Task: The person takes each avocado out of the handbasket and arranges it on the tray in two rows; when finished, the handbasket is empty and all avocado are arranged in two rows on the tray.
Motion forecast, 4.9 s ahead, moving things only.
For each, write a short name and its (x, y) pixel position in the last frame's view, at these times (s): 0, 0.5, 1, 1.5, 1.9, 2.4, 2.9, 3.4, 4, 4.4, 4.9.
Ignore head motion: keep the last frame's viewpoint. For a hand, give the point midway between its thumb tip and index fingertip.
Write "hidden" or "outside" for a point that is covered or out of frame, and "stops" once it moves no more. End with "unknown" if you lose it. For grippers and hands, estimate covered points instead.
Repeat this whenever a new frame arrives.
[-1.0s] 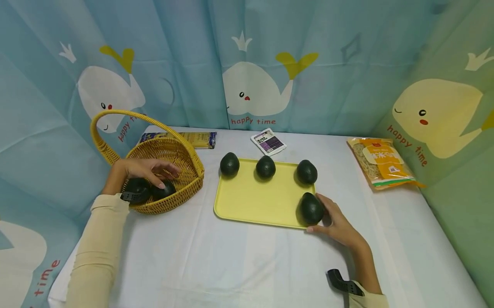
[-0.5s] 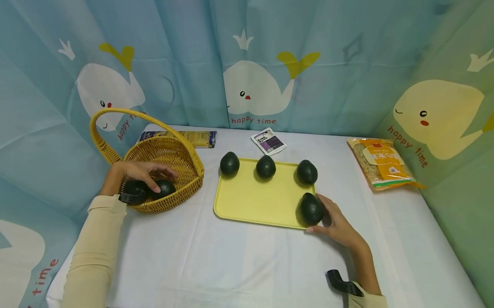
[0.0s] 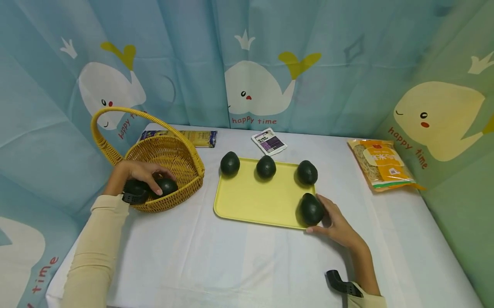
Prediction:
dark green avocado: (164, 187) (167, 186) (169, 185) (169, 179) (168, 170) (165, 169) (166, 173) (171, 177) (189, 181) (204, 180) (228, 188)
left hand: (179, 187) (178, 187) (180, 185) (181, 177) (186, 166) (181, 163) (181, 169) (188, 177) (204, 183) (216, 174) (238, 177)

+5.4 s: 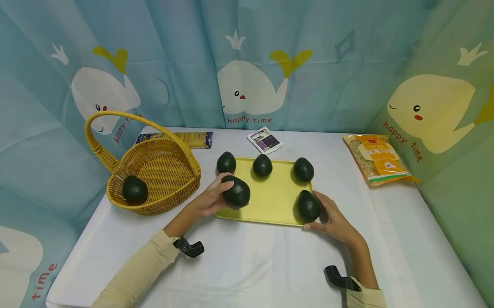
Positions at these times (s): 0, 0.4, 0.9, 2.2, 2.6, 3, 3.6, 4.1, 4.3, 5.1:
dark green avocado: (235, 192) (240, 189) (245, 193) (261, 205) (262, 207) (260, 208) (260, 207) (264, 209) (263, 209) (261, 206)
left hand: (243, 178) (250, 174) (260, 190) (276, 205) (281, 210) (278, 208) (273, 207) (280, 212) (281, 212) (276, 206)

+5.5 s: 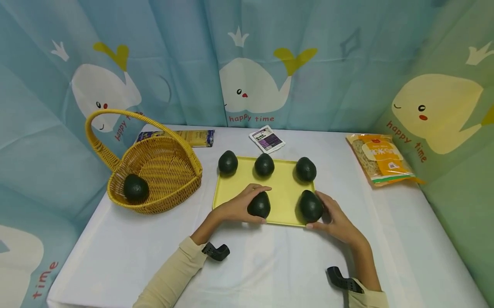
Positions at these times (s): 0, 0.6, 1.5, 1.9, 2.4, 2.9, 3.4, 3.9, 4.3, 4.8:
left hand: (278, 205) (278, 207) (276, 206) (277, 205) (278, 205) (279, 205) (279, 205) (268, 197) (254, 192) (216, 195)

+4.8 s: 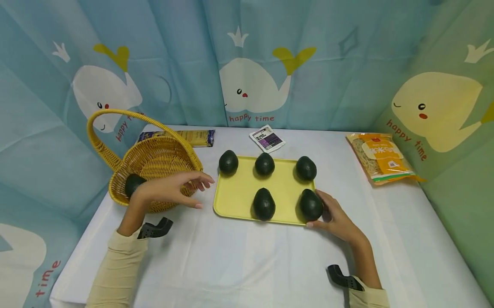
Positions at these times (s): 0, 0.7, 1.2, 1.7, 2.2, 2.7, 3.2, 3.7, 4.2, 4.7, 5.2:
dark green avocado: (136, 187) (136, 187) (136, 187) (137, 188) (138, 187) (142, 187) (144, 186) (146, 184) (150, 173) (156, 175) (161, 177)
left hand: (217, 194) (163, 168) (156, 170) (155, 171) (155, 173) (160, 173) (156, 177) (159, 177) (163, 165) (170, 166) (176, 173)

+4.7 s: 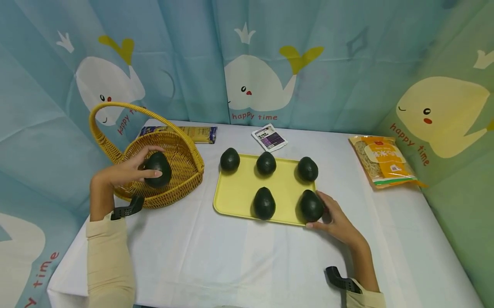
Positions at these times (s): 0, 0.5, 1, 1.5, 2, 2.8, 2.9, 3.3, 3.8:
dark green avocado: (157, 170) (163, 173) (182, 187) (209, 196) (218, 195) (222, 195) stops
left hand: (171, 162) (177, 169) (198, 185) (224, 194) (234, 192) stops

